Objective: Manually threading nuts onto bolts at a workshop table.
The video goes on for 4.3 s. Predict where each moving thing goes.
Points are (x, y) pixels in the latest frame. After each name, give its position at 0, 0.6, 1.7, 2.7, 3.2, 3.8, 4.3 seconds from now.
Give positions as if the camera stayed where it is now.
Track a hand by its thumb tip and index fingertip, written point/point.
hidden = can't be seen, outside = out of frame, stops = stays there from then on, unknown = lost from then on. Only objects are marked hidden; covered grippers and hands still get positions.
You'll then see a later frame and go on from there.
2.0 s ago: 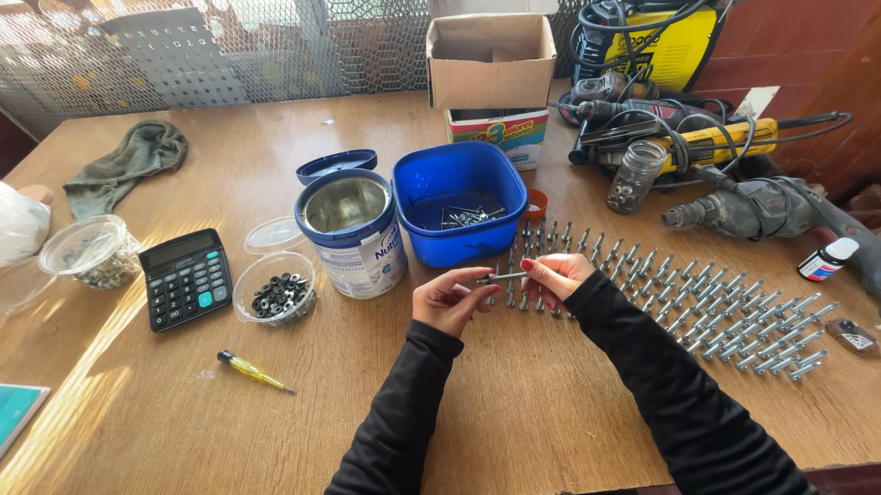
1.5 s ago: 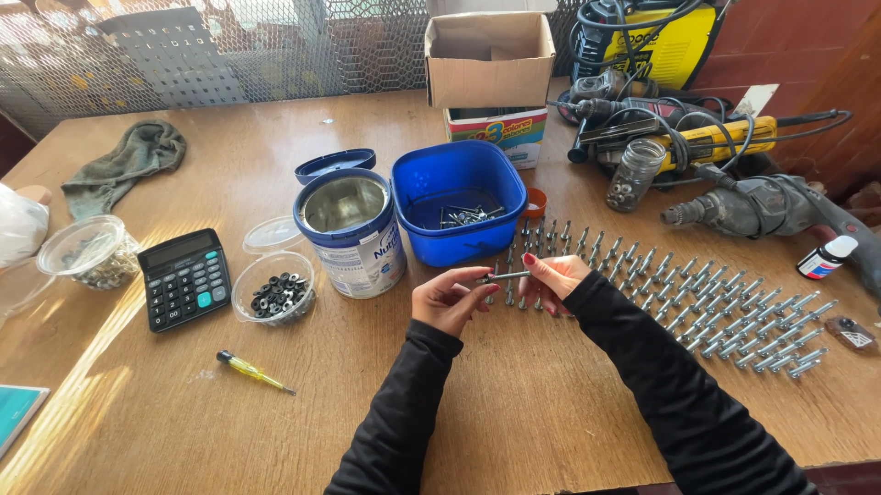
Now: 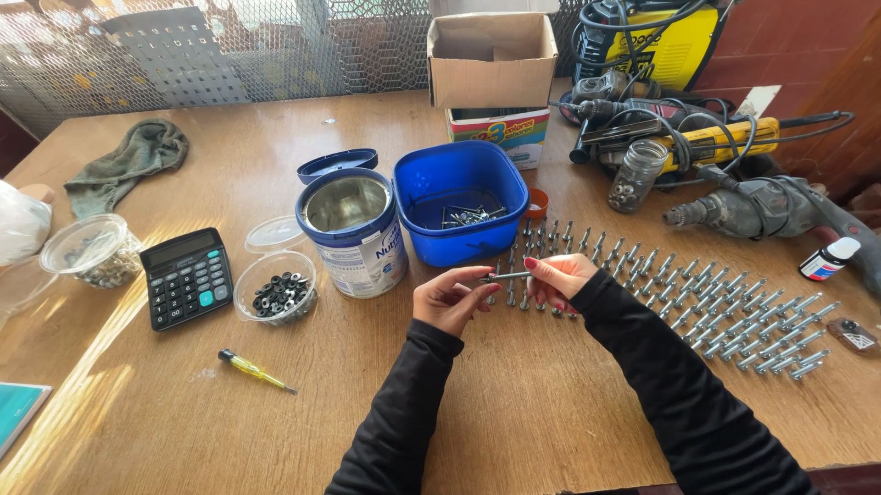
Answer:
long silver bolt: (509, 276) (510, 277) (509, 272) (512, 266) (519, 256) (536, 258) (537, 255)
left hand: (499, 285)/(491, 268) (498, 284)/(490, 267) (496, 283)/(488, 265) (496, 282)/(488, 264) (493, 280)/(483, 260) (402, 253)/(390, 242) (278, 285)/(259, 278)
right hand: (526, 255)/(526, 288) (526, 256)/(529, 295) (524, 269)/(523, 261) (529, 253)/(528, 269) (532, 253)/(532, 249) (545, 249)/(546, 245) (547, 248)/(545, 245)

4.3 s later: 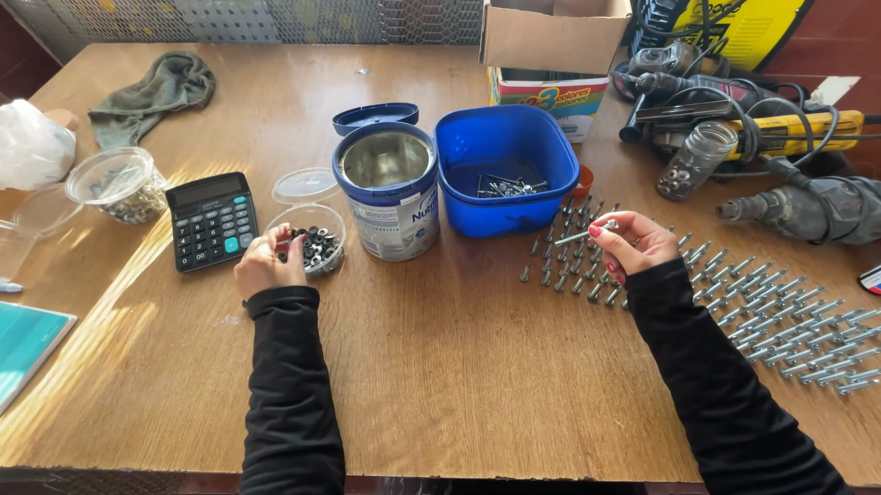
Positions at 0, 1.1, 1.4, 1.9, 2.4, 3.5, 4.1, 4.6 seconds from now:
white tin can with blue hinged lid: (391, 193) (389, 190) (404, 207) (405, 240) (391, 237) (394, 205) (405, 190) (399, 179)
long silver bolt: (584, 235) (549, 175) (514, 172) hidden hidden hidden hidden hidden
left hand: (305, 239)/(287, 230) (405, 227)/(399, 199) (428, 272)/(435, 263) (454, 308)/(455, 306) (445, 305)/(450, 303) (439, 275)/(447, 268) (427, 249)/(432, 242) (413, 243)/(426, 231)
right hand: (596, 229)/(594, 224) (568, 176)/(571, 169) (522, 172)/(524, 160) (498, 163)/(506, 167) (420, 261)/(429, 256) (408, 215)/(408, 214) (405, 197)/(402, 200) (416, 197)/(409, 196)

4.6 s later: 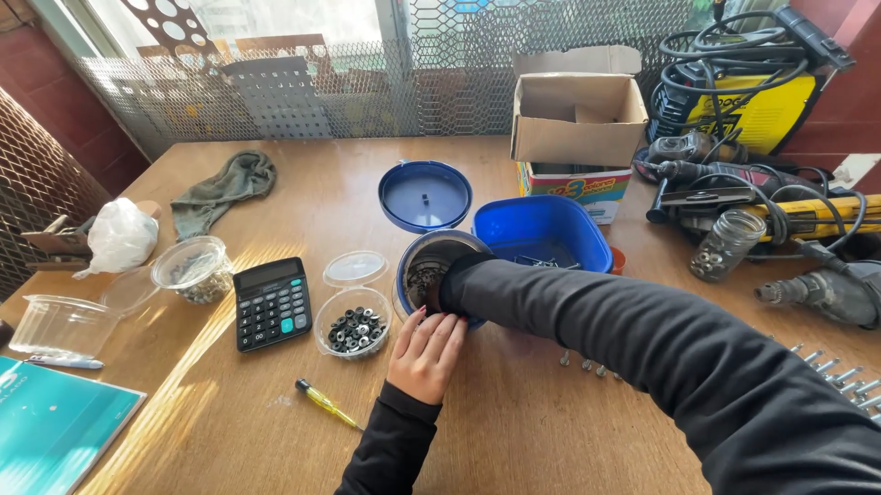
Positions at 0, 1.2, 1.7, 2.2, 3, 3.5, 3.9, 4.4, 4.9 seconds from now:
white tin can with blue hinged lid: (438, 272) (433, 269) (422, 279) (425, 286) stops
long silver bolt with washer: hidden hidden hidden (553, 295) (576, 331) (564, 339) (575, 347) stops
left hand: (450, 331)/(463, 320) (450, 316)/(452, 307) (430, 302)/(422, 286) (511, 332)/(499, 299) (550, 337)/(558, 364) (530, 334)/(541, 369) (543, 344)/(551, 376) stops
right hand: (450, 279)/(443, 278) (432, 280)/(418, 268) (412, 252)/(406, 239) (550, 290)/(530, 274) (589, 320)/(590, 308) (581, 345)/(578, 329) (594, 346)/(588, 327) (593, 347)/(588, 346) (590, 349)/(585, 341)

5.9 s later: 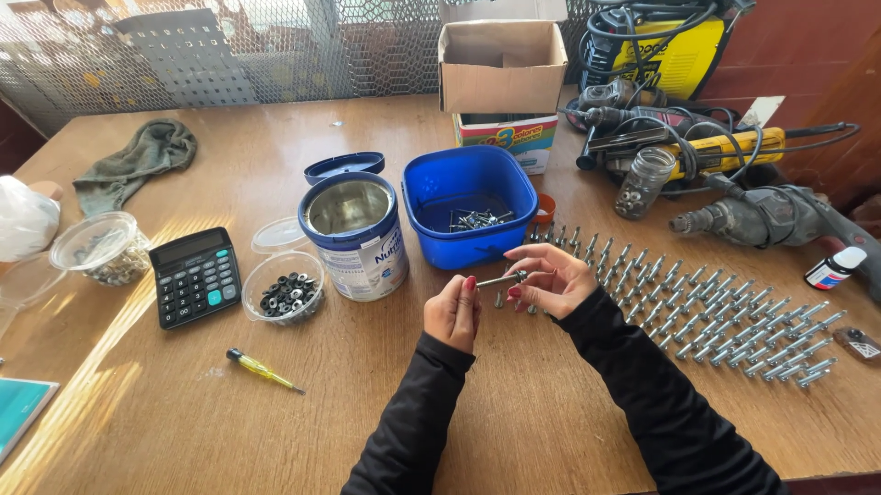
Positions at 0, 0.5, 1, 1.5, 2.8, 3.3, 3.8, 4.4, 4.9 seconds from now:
right hand: (510, 288)/(507, 257) (512, 282)/(509, 279) (509, 284)/(506, 272) (509, 287)/(510, 263) (508, 288)/(510, 266) (507, 290)/(509, 263) (510, 282)/(507, 268) (509, 280)/(509, 277) (509, 279)/(509, 281)

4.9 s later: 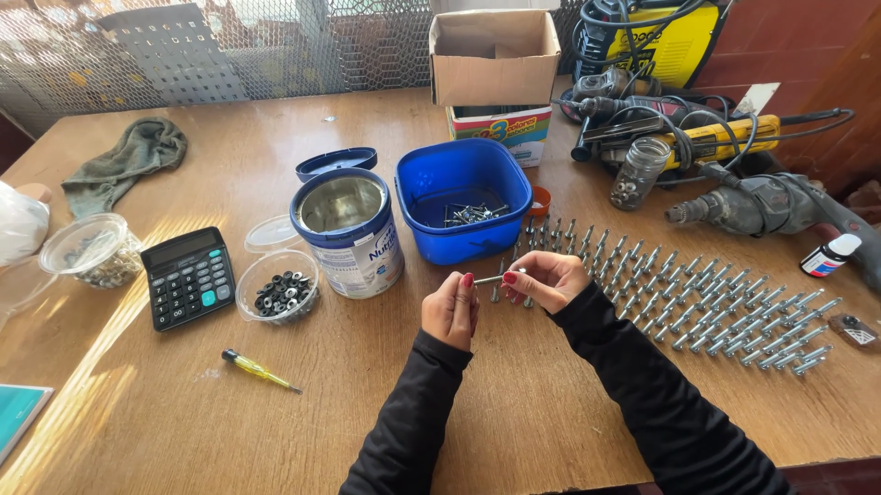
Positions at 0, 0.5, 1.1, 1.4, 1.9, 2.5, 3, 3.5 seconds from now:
right hand: (505, 274)/(505, 275) (503, 282)/(503, 268) (505, 278)/(506, 277) (495, 294)/(497, 261) (503, 275)/(506, 283) stops

